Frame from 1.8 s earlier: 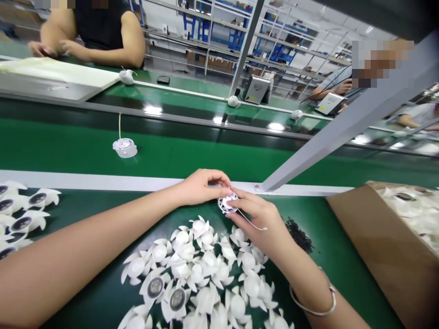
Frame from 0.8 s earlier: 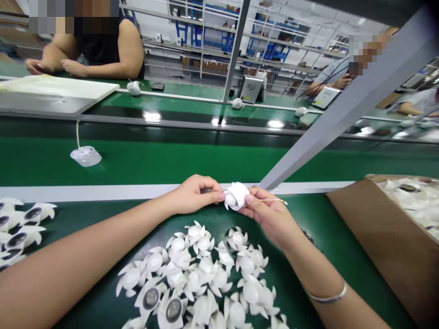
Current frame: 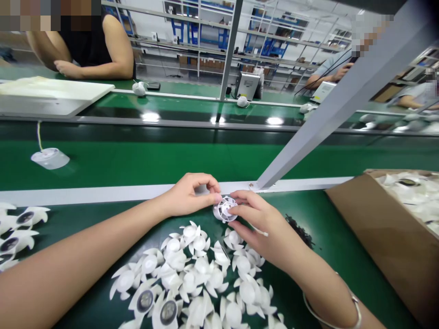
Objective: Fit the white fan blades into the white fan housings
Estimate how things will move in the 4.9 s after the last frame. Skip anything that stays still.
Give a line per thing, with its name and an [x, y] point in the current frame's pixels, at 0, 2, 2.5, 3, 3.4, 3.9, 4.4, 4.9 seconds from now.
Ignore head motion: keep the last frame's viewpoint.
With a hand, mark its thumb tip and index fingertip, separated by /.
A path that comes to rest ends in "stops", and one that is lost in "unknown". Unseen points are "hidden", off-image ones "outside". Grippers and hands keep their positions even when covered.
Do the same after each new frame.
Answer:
white fan housing with wire: [225, 209] [146, 158] stops

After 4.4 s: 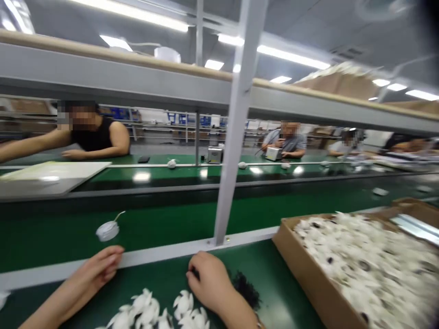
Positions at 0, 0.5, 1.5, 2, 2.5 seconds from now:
white fan blade: hidden hidden [135, 273] [146, 273] [145, 280]
left hand: [122, 250]/[126, 251] [115, 274]/[127, 260] [137, 261]/[139, 264] [145, 282]/[153, 263] [138, 292]/[153, 269]

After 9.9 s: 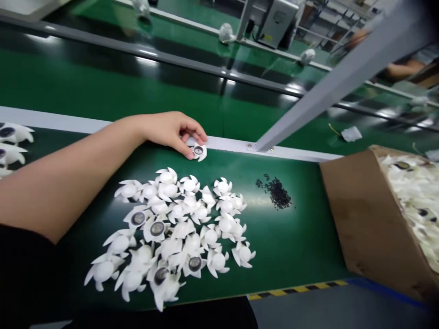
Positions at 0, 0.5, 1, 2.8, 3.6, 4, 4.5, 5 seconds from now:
white fan housing with wire: [351, 134] [351, 134] [351, 134] hidden [199, 147] [208, 110] [126, 61] [126, 61]
white fan blade: hidden hidden hidden [186, 187] [186, 187] [186, 187] [191, 180] [206, 158]
left hand: [193, 158]/[203, 141] [184, 159]/[201, 144] [190, 160]/[203, 144] [204, 157]/[211, 140] [206, 151]/[208, 143] [193, 180]/[195, 162] [184, 181]/[196, 181] [201, 161]/[202, 162]

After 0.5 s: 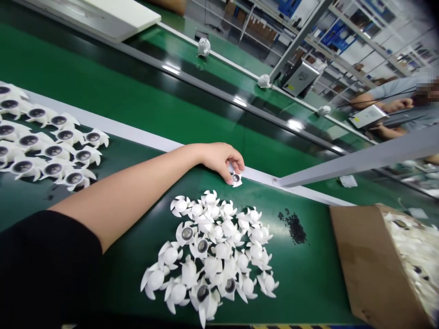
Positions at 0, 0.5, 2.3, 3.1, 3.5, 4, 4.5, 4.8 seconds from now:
white fan housing with wire: [348, 181] [348, 181] [426, 186] [253, 182] [269, 156] [223, 113] stops
white fan blade: [236, 178] [239, 179] [248, 183] hidden hidden hidden hidden hidden
white fan blade: hidden hidden [227, 210] [227, 210] [227, 210] [232, 204] [246, 187] [246, 185]
left hand: [230, 185]/[241, 172] [235, 186]/[243, 173] [251, 188]/[250, 171] [250, 182]/[247, 172] [240, 206]/[238, 189] [231, 205]/[241, 207] [244, 190]/[247, 191] [245, 194]/[250, 188]

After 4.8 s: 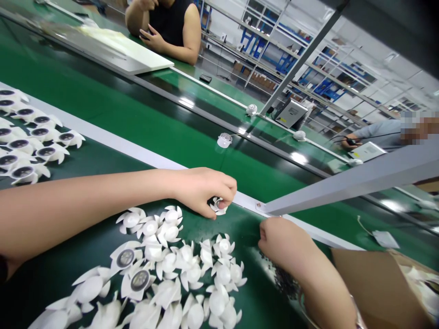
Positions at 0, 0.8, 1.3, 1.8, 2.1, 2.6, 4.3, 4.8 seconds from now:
white fan housing with wire: [385, 239] [385, 239] [385, 239] [385, 239] [385, 239] [385, 239] hidden [205, 205]
white fan blade: [219, 205] [220, 218] [220, 218] [219, 214] [219, 214] [220, 213] [221, 213] hidden
left hand: [214, 215]/[219, 208] [211, 229]/[229, 204] [211, 229]/[226, 203] [210, 227]/[226, 201] [211, 226]/[225, 202] [212, 227]/[226, 202] [212, 227]/[231, 205] [222, 214]/[234, 199]
right hand: [273, 240]/[271, 246] [228, 218]/[227, 224] [225, 227]/[222, 230] [305, 198]/[301, 198] [302, 198]/[304, 195] [310, 203]/[309, 201] unknown

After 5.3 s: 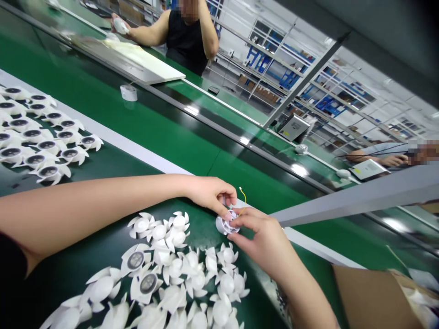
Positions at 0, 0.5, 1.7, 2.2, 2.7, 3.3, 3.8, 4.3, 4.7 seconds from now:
white fan housing with wire: [228, 222] [219, 143] stops
white fan blade: [227, 255] [226, 258] [225, 219] [228, 225] [229, 224] [226, 224] stops
left hand: [229, 223]/[234, 207] [212, 237]/[234, 283] [221, 235]/[236, 215] [219, 234]/[233, 220] [219, 235]/[237, 218] [220, 234]/[236, 216] stops
right hand: [231, 234]/[227, 229] [279, 249]/[279, 263] [264, 243]/[266, 249] [231, 225]/[232, 230] [231, 234]/[225, 233] [314, 212]/[315, 214] [308, 212]/[307, 215] [317, 216]/[324, 217] [315, 220]/[336, 224]

